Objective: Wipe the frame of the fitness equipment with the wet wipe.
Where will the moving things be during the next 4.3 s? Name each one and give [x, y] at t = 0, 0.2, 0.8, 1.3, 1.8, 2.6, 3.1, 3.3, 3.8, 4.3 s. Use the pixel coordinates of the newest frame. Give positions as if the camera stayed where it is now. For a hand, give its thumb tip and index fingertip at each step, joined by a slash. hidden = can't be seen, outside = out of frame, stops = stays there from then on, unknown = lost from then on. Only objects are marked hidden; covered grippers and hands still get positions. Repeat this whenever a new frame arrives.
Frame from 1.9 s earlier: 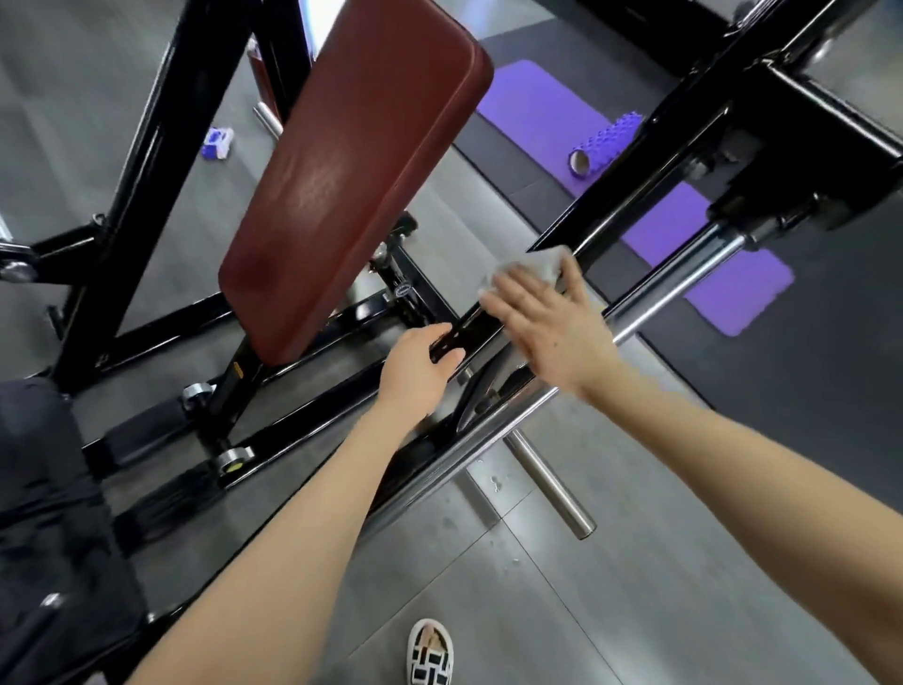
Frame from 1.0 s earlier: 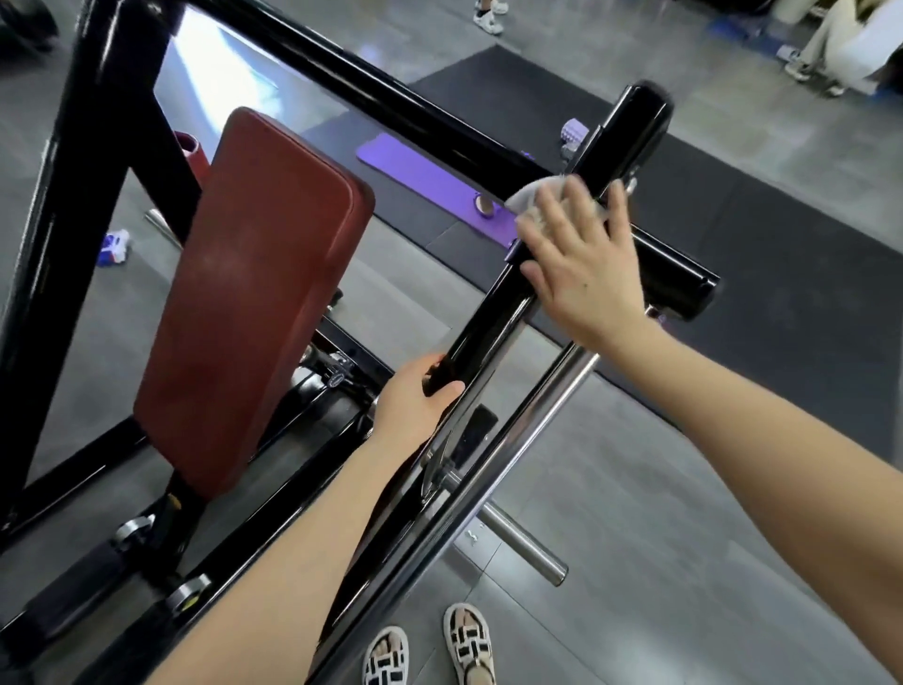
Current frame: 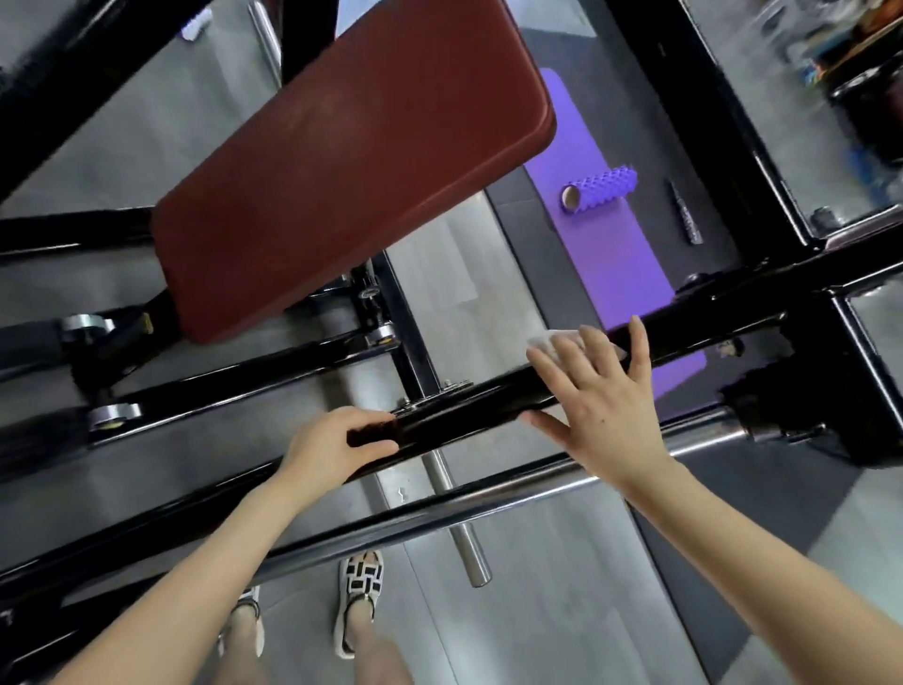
white wet wipe: [560, 345] [519, 366] [484, 368] [472, 374] [379, 410] [262, 464] [236, 476] [165, 508] [159, 510] [110, 529]
left hand: [396, 441]/[401, 417] [399, 445]/[397, 416] [388, 444]/[387, 420] [353, 455]/[355, 430] [300, 481]/[296, 465] [168, 543]/[173, 527] [103, 578]/[108, 560] [91, 588]/[98, 566] [79, 580]/[87, 558] [32, 585]/[48, 566]
right hand: [523, 403]/[544, 353] [488, 413]/[508, 370] [466, 390]/[494, 372] [454, 385]/[488, 381] [357, 431]/[403, 428] [272, 514]/[261, 473] [223, 533]/[242, 477] [154, 552]/[174, 506] [156, 555]/[173, 530] [92, 553]/[121, 533]

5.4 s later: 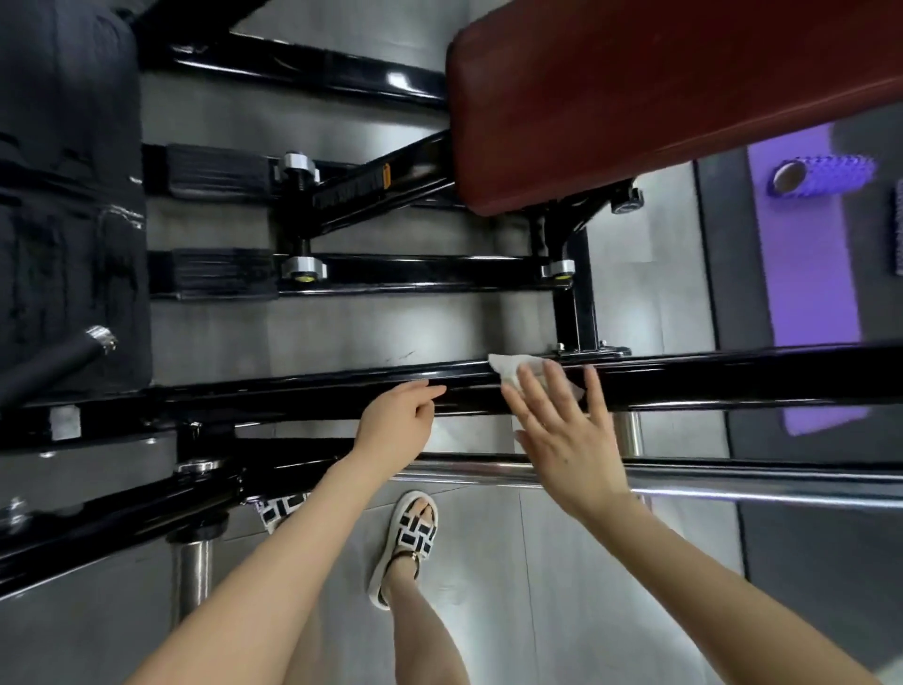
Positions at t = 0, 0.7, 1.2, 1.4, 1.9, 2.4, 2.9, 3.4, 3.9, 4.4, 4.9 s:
white wet wipe: [516, 370] outside outside outside outside [743, 419] [643, 417] [534, 441] [471, 459] [373, 481] [344, 462]
left hand: [428, 400]/[447, 383] [719, 381]/[717, 352] [888, 379]/outside outside [883, 338]/outside [653, 361]/[711, 357] [560, 374]/[618, 368] [473, 388]/[520, 372] [353, 462]/[399, 435] [274, 519]/[308, 494] [207, 531]/[249, 503]
right hand: [522, 426]/[517, 377] [841, 380]/outside outside outside outside [740, 397]/[726, 406] [656, 398]/[620, 394] [545, 443]/[518, 426] [484, 505]/[478, 457] [387, 508]/[371, 449] [354, 500]/[352, 462]

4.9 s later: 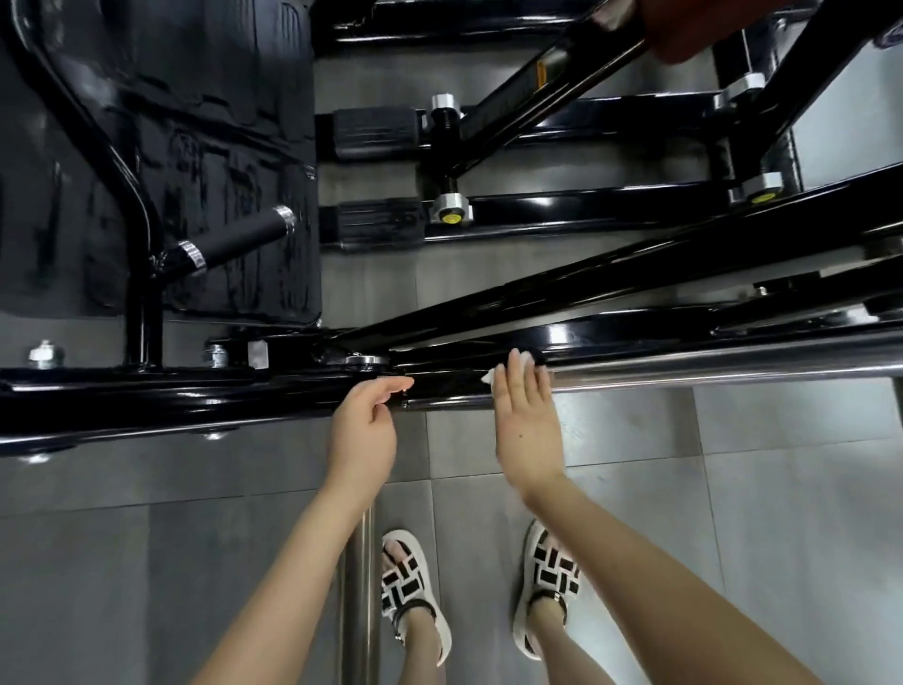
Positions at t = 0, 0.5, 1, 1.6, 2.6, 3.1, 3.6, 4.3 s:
white wet wipe: [505, 370] [328, 370] [287, 367] [104, 373] [340, 520] [346, 577] [371, 555] hidden
left hand: [371, 413]/[412, 385] [272, 476]/[312, 441] [14, 440]/[1, 456] outside [215, 603]/[225, 572] [318, 667]/[338, 647] [336, 617]/[340, 583] [351, 581]/[341, 558]
right hand: [519, 408]/[512, 375] [338, 384]/[330, 357] [255, 386]/[262, 349] [87, 415]/[99, 349] [326, 596]/[326, 553] [336, 653]/[325, 618] [350, 596]/[352, 552] [370, 610]/[350, 591]

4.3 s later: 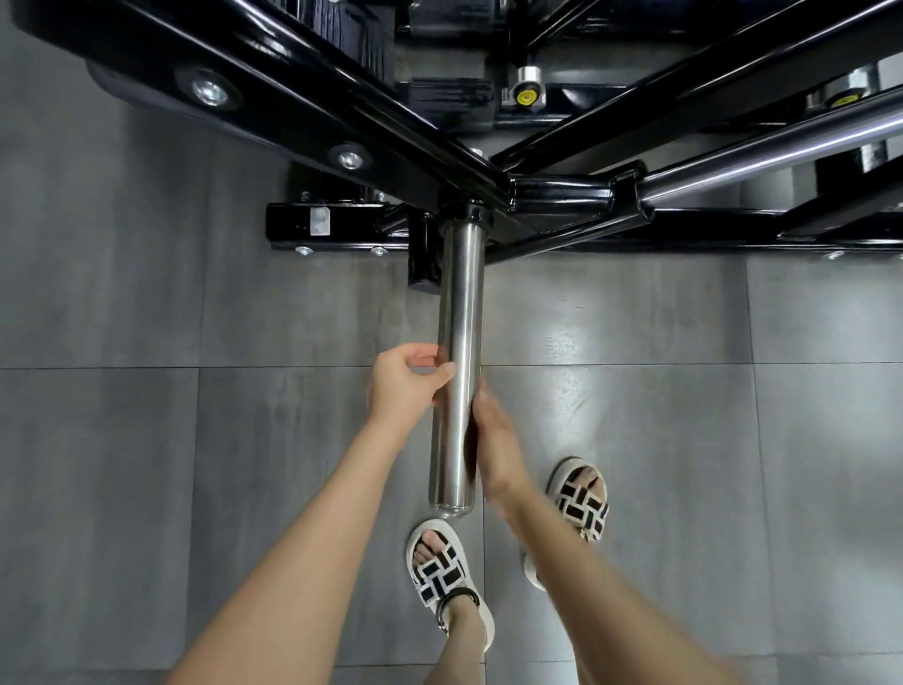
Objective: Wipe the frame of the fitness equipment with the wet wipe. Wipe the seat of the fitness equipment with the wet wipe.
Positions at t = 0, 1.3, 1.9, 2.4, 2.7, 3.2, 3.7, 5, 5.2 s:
left hand: [453, 362]/[439, 347] outside outside outside outside outside outside outside outside
right hand: [471, 389]/[446, 381] outside outside outside outside outside outside outside outside

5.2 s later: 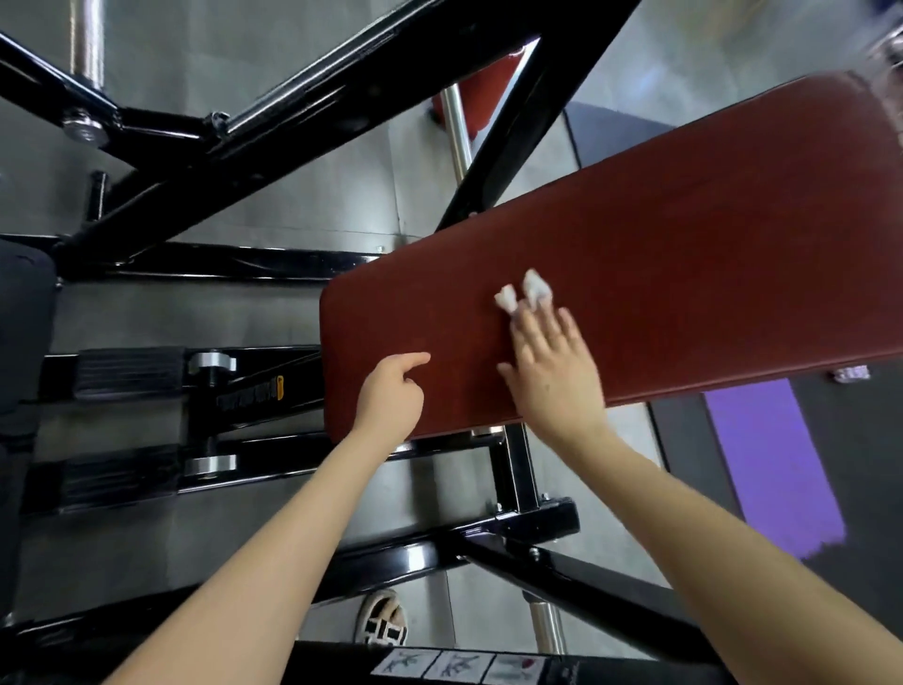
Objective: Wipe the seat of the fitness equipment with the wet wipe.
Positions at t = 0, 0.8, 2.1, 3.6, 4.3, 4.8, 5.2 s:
white wet wipe: [526, 294] [696, 250] hidden hidden [636, 306] [633, 318] [633, 303]
left hand: [402, 379]/[429, 349] [640, 305]/[612, 255] [626, 344]/[597, 262] [520, 358]/[537, 331] [579, 346]/[576, 327] [588, 312]/[587, 304] [605, 327]/[626, 289]
right hand: [514, 359]/[531, 326] [708, 294]/[704, 256] [811, 154]/[845, 106] [633, 238]/[652, 180] [625, 303]/[633, 311] [652, 310]/[656, 290] [673, 308]/[653, 312]

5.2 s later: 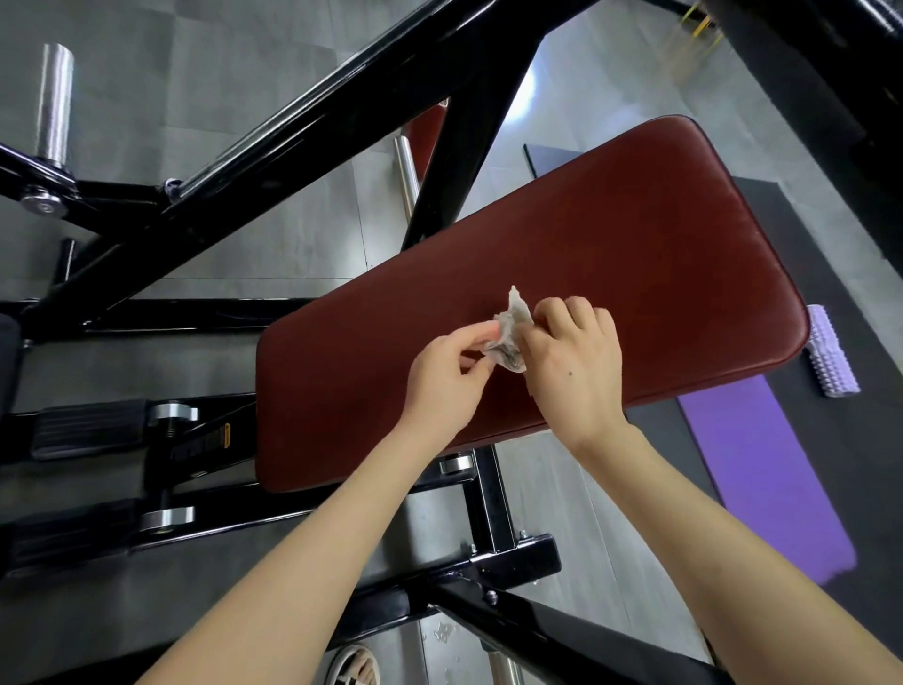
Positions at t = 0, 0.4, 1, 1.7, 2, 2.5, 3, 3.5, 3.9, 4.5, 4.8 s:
white wet wipe: [511, 335] [511, 314] [471, 351] [399, 400] [396, 386] [357, 392] [347, 394] [337, 395] [329, 396] [374, 548] outside
left hand: [489, 360]/[505, 322] [453, 373]/[456, 322] [326, 418]/[346, 377] [304, 427]/[304, 395] [299, 432]/[297, 400] [270, 431]/[266, 402] [225, 460]/[230, 425] [250, 478]/[259, 437] [238, 493]/[251, 460] [272, 569]/[284, 537] outside
right hand: [543, 338]/[532, 343] [501, 364]/[505, 331] [475, 384]/[470, 354] [396, 392]/[401, 361] [368, 442]/[372, 415] [324, 438]/[333, 409] [268, 453]/[258, 417] [240, 389]/[239, 360] [302, 431]/[305, 400] [377, 472]/[371, 476] [381, 655]/[350, 653]

